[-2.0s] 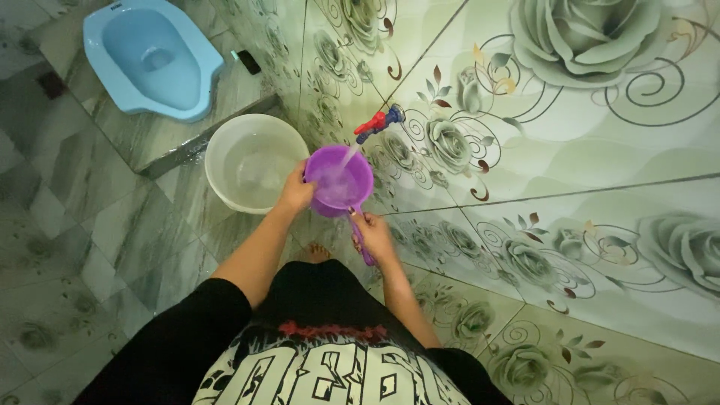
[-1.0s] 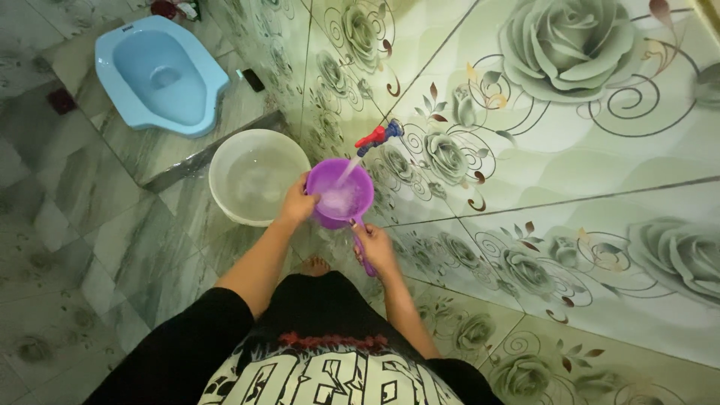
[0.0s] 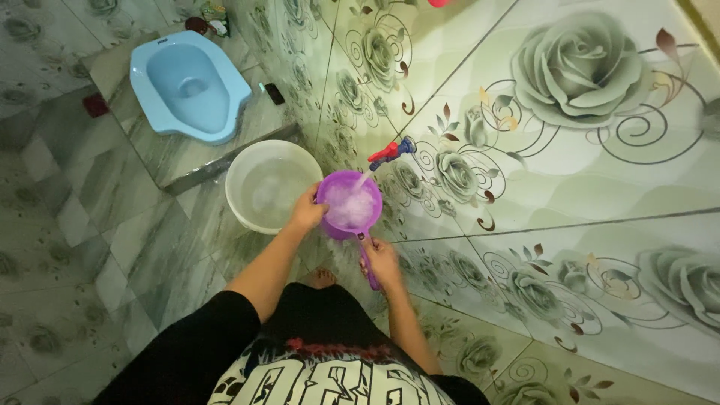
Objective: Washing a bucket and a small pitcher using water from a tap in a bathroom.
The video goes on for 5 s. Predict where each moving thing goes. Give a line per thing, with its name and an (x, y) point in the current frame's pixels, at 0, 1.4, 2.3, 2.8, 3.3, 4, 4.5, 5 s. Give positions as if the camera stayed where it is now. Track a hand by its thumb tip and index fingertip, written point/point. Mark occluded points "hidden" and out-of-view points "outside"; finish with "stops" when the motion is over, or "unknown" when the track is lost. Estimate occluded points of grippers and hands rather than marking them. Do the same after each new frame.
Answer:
purple plastic water dipper with handle: (349, 206) (345, 202) (182, 192) (17, 138) (55, 113) (306, 189) (356, 195) (362, 200)
left hand: (327, 207)/(326, 182) (323, 205)/(319, 181) (162, 209)/(162, 201) (77, 180)/(81, 176) (89, 164)/(101, 153) (284, 180)/(281, 160) (337, 196)/(324, 178) (353, 202)/(359, 201)
right hand: (363, 237)/(361, 247) (355, 237)/(357, 245) (194, 231)/(206, 226) (80, 190)/(88, 175) (119, 180)/(134, 175) (319, 223)/(325, 232) (364, 233)/(364, 241) (369, 239)/(370, 251)

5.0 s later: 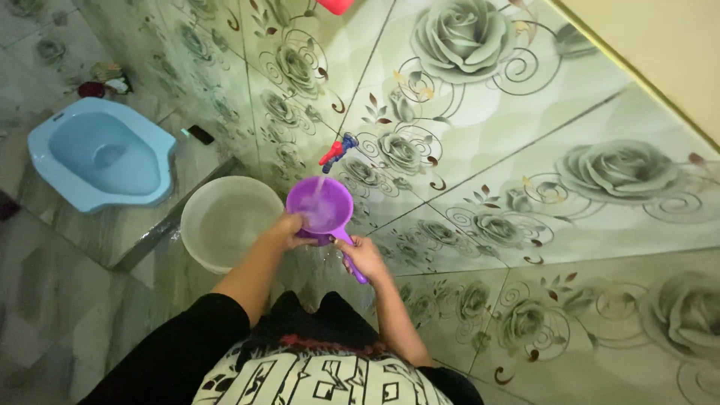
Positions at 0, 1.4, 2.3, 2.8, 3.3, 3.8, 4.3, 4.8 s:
purple plastic water dipper with handle: (319, 209) (323, 209) (319, 212) (316, 214) (319, 213) (318, 212) (317, 212) (299, 211)
left hand: (313, 215)/(318, 212) (312, 225)/(302, 197) (309, 220)/(302, 199) (306, 220)/(298, 204) (308, 221)/(302, 202) (307, 219)/(296, 201) (305, 218)/(299, 203) (287, 219)/(294, 210)

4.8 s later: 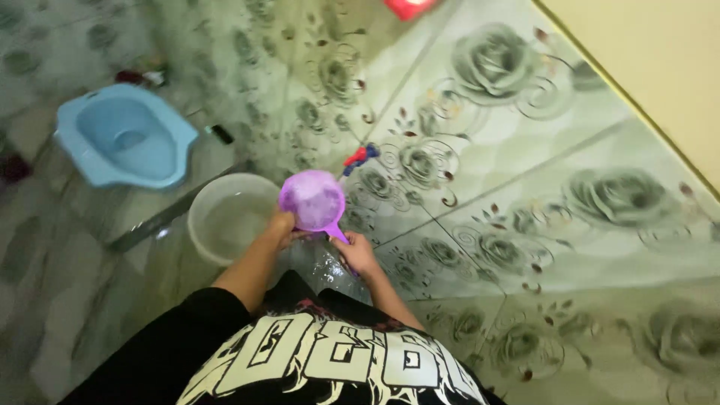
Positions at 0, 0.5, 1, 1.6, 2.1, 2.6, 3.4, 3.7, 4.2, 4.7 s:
purple plastic water dipper with handle: (313, 202) (170, 234) outside outside outside (171, 203) (276, 223) (277, 217) stops
left hand: (299, 210)/(307, 203) (153, 254)/(153, 239) (11, 275)/(10, 265) outside outside (99, 205)/(112, 197) (248, 218)/(254, 210) (258, 213)/(260, 216) (268, 214)/(269, 208) (269, 226)/(277, 224)
right hand: (330, 237)/(335, 248) (200, 269)/(215, 269) (35, 275)/(55, 262) outside outside (165, 231)/(171, 241) (271, 248)/(270, 259) stops

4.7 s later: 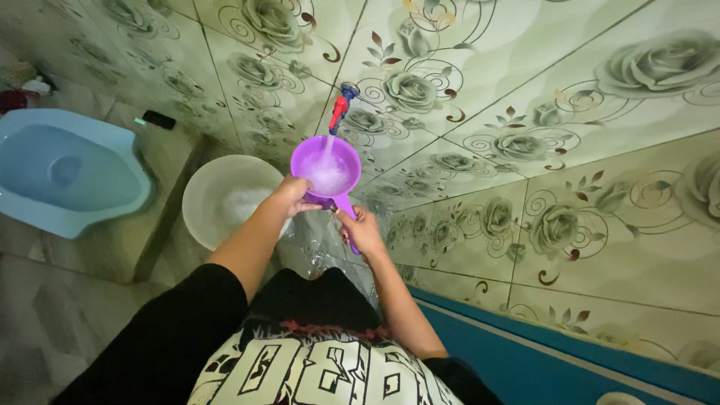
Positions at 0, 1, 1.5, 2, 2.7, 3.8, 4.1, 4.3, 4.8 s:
purple plastic water dipper with handle: (325, 170) (322, 171) (321, 171) (320, 172) (264, 185) (205, 205) (266, 172) (286, 173) (300, 180)
left hand: (314, 185)/(317, 180) (309, 185)/(313, 175) (308, 185)/(312, 176) (308, 186)/(312, 178) (252, 202)/(254, 196) (181, 224)/(196, 216) (236, 201)/(239, 183) (262, 190)/(254, 171) (286, 189)/(269, 164)
right hand: (337, 211)/(341, 220) (334, 209)/(340, 218) (334, 209)/(339, 218) (334, 210)/(339, 219) (295, 229)/(306, 227) (261, 255)/(276, 252) (306, 232)/(319, 228) (319, 218)/(330, 220) (332, 208)/(339, 213)

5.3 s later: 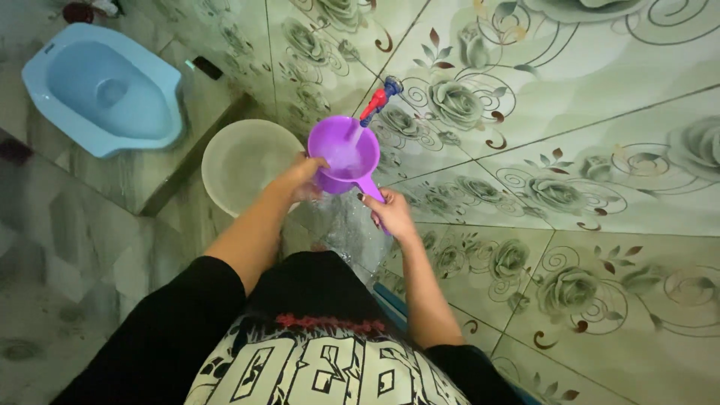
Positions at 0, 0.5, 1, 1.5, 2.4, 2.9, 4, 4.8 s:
purple plastic water dipper with handle: (343, 154) (347, 154) (348, 152) (351, 153) (347, 157) (349, 157) (312, 126) (259, 101)
left hand: (328, 163)/(322, 158) (331, 168)/(336, 152) (332, 166)/(336, 147) (332, 165)/(332, 143) (332, 166)/(332, 145) (333, 168)/(335, 150) (258, 179)/(264, 178) (147, 158)/(156, 156)
right hand: (364, 197)/(369, 204) (365, 198)/(371, 208) (364, 199)/(369, 205) (364, 201)/(367, 205) (357, 198)/(357, 198) (357, 198)/(358, 199) (300, 136)/(300, 138) (249, 141)/(250, 143)

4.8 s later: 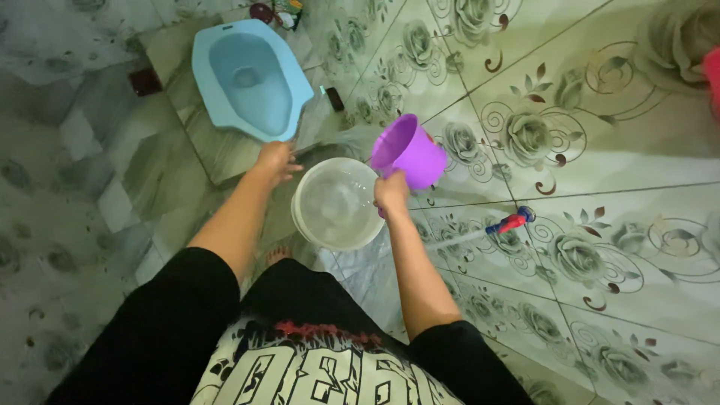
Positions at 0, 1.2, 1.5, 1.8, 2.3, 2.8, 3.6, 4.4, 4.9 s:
purple plastic water dipper with handle: (408, 154) (334, 116) (383, 202) (407, 230) (418, 233) (427, 228) stops
left hand: (291, 145)/(294, 146) (276, 164)/(282, 167) (342, 197)/(343, 197) (370, 216)/(369, 217) (386, 230)/(382, 233) (406, 223)/(411, 235) (413, 228)/(413, 231) stops
right hand: (381, 178)/(379, 179) (329, 175)/(337, 161) (380, 224)/(381, 226) (399, 255)/(401, 256) (404, 264)/(408, 269) (414, 265)/(419, 266) stops

